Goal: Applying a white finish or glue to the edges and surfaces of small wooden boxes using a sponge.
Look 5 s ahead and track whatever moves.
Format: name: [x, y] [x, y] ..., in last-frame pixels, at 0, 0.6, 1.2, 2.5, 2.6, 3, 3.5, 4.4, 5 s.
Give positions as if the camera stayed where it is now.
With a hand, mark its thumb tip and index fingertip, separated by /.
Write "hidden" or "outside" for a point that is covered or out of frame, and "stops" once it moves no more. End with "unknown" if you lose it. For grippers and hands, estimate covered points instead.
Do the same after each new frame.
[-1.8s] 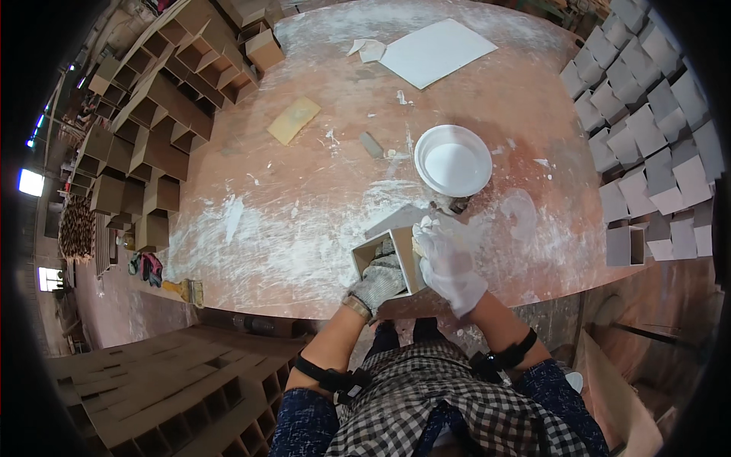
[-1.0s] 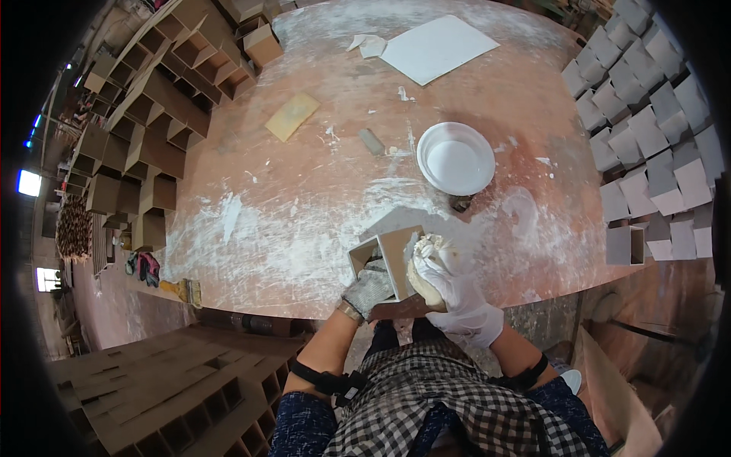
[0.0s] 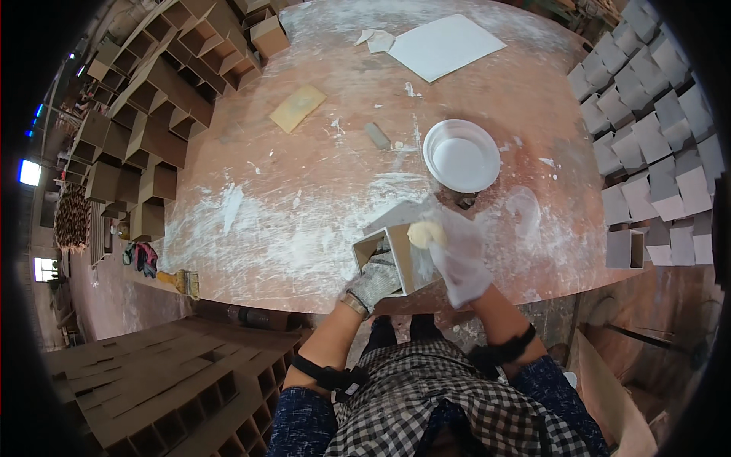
round yellowish sponge: [426, 234] [432, 284] [415, 253] [412, 279] [407, 238] [447, 309] [433, 259] [462, 282] [437, 319]
right hand: [429, 244]/[426, 226] [428, 285]/[420, 277] [412, 259]/[409, 243] [407, 278]/[398, 267] [400, 256]/[393, 241] [441, 319]/[441, 305] [427, 264]/[423, 250] [451, 292]/[452, 273] [437, 329]/[434, 309]

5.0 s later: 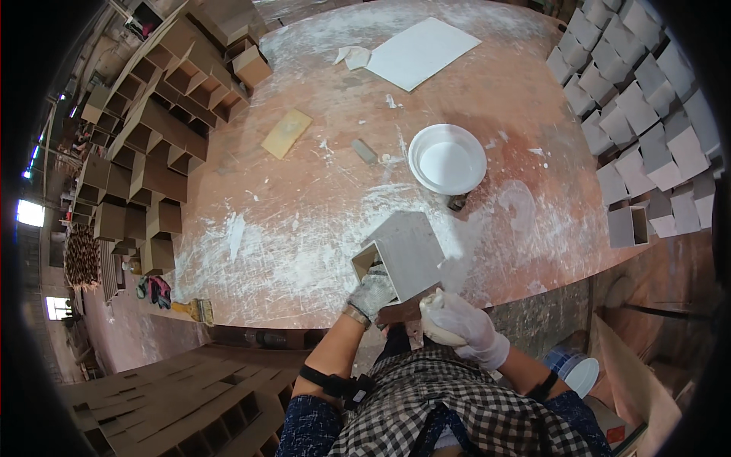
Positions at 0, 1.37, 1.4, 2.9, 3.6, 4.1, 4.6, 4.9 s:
small wooden box: [399, 260] [393, 262] [393, 262] [301, 234] [323, 248] [439, 196] [576, 198] [627, 224]
round yellowish sponge: [441, 321] [408, 235] [410, 242] [514, 251] [525, 340] [564, 357] [625, 330] [630, 342]
left hand: [401, 284]/[403, 269] [400, 281]/[405, 265] [400, 281]/[404, 265] [321, 265]/[315, 225] [325, 268]/[330, 231] [436, 201]/[457, 177] [573, 201]/[585, 187] [630, 223]/[621, 216]
right hand: [443, 331]/[436, 311] [410, 251]/[393, 234] [414, 259]/[398, 244] [525, 257]/[524, 220] [539, 379]/[532, 310] [575, 366]/[583, 335] [629, 336]/[633, 318] [633, 345]/[637, 331]

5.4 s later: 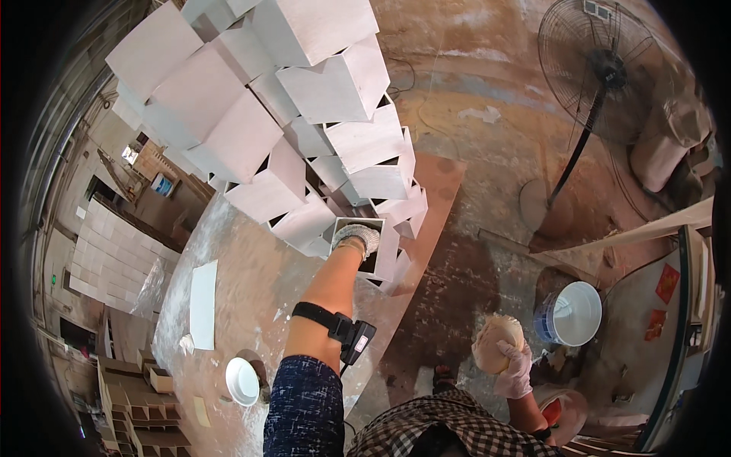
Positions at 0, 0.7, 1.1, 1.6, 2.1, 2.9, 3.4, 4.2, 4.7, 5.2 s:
round yellowish sponge: [498, 344] [488, 336] [447, 332] [461, 333] [439, 333] [294, 436] [292, 454] [285, 430] [282, 424] [262, 434]
left hand: [377, 233]/[366, 228] [369, 244]/[367, 245] [381, 275]/[376, 247] [401, 258]/[391, 229] [398, 289]/[376, 261] [297, 440]/[294, 433] [280, 456]/[282, 442] [270, 437]/[256, 422] [166, 429]/[160, 428] [127, 398]/[121, 395]
right hand: [503, 345]/[502, 325] [495, 333]/[490, 315] [452, 335]/[448, 315] [465, 333]/[462, 314] [448, 338]/[443, 312] [296, 445]/[287, 429] [291, 453]/[286, 440] [289, 426]/[283, 415] [272, 414]/[266, 408] [254, 426]/[262, 422]

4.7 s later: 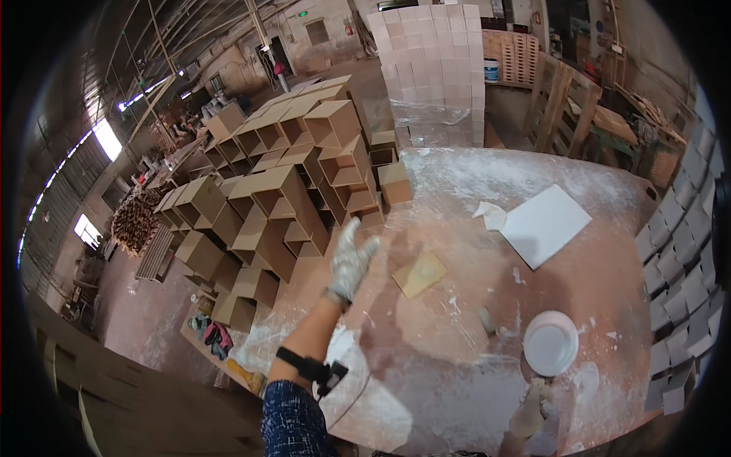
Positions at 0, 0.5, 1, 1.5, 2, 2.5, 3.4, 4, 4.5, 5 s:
small wooden box: [333, 123] [335, 117] [347, 197] [475, 402] [474, 407] [483, 412] [491, 418] stops
round yellowish sponge: [529, 414] [507, 404] [513, 389] [566, 360] [553, 353] [563, 379] [519, 403] [524, 421] [521, 409] [508, 429]
left hand: [378, 242]/[354, 222] [336, 139]/[331, 127] [328, 211]/[326, 200] [429, 397]/[440, 394] [431, 412]/[446, 411] [448, 410]/[458, 406] [462, 414]/[468, 413] [468, 413]/[470, 419] [464, 410]/[466, 420] [462, 411]/[465, 411]
right hand: [541, 401]/[531, 383] [524, 396]/[512, 389] [527, 386]/[520, 370] [565, 367]/[564, 360] [554, 352]/[556, 352] [566, 382]/[569, 378] [516, 409]/[516, 399] [519, 432]/[517, 426] [518, 416]/[517, 400] [515, 440]/[506, 431]

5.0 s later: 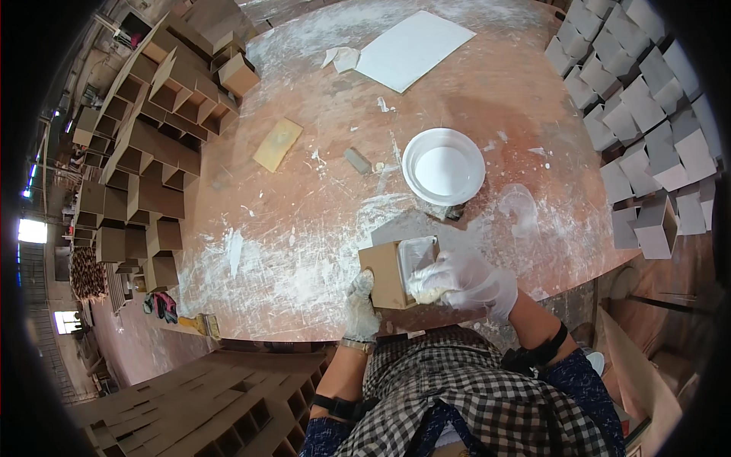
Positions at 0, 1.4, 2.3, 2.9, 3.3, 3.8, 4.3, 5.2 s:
round yellowish sponge: [425, 284] [416, 307] [438, 253] [472, 274] [440, 272] [443, 261] [449, 255] [436, 284]
right hand: [440, 297]/[422, 288] [430, 310]/[412, 297] [449, 255]/[448, 249] [469, 280]/[454, 264] [442, 284]/[434, 271] [444, 277]/[439, 261] [449, 243]/[445, 241] [433, 293]/[424, 286]

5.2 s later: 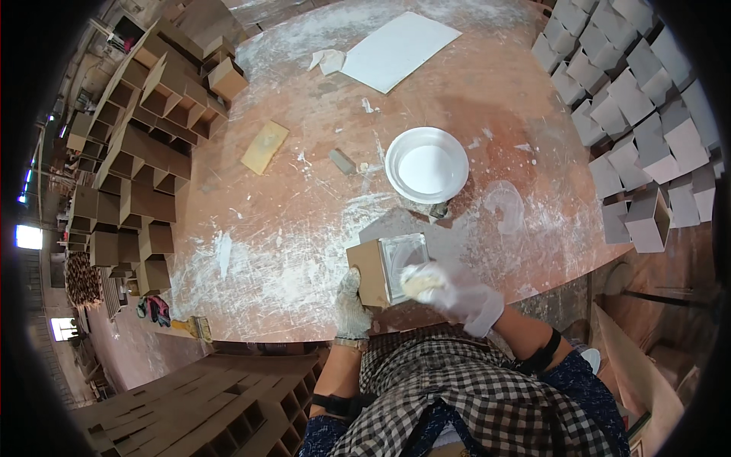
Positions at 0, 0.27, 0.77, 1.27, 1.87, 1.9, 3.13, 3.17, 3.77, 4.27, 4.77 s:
round yellowish sponge: [424, 281] [440, 245] [404, 287] [397, 259] [432, 231] [430, 231] [480, 282] [484, 280] [430, 282] [427, 277] [441, 293]
left hand: [355, 269]/[367, 264] [359, 267]/[370, 265] [361, 267]/[371, 266] [363, 264]/[373, 260] [350, 269]/[361, 262] [350, 269]/[361, 261] [341, 267]/[355, 260] [339, 268]/[353, 260] [355, 269]/[365, 266] [353, 275]/[363, 266] [397, 287]/[400, 273]
right hand: [420, 290]/[411, 283] [436, 242]/[435, 225] [409, 296]/[397, 291] [404, 276]/[393, 268] [440, 239]/[431, 229] [439, 242]/[430, 231] [501, 280]/[490, 251] [510, 280]/[497, 250] [440, 294]/[431, 274] [414, 302]/[401, 288] [419, 310]/[412, 288]

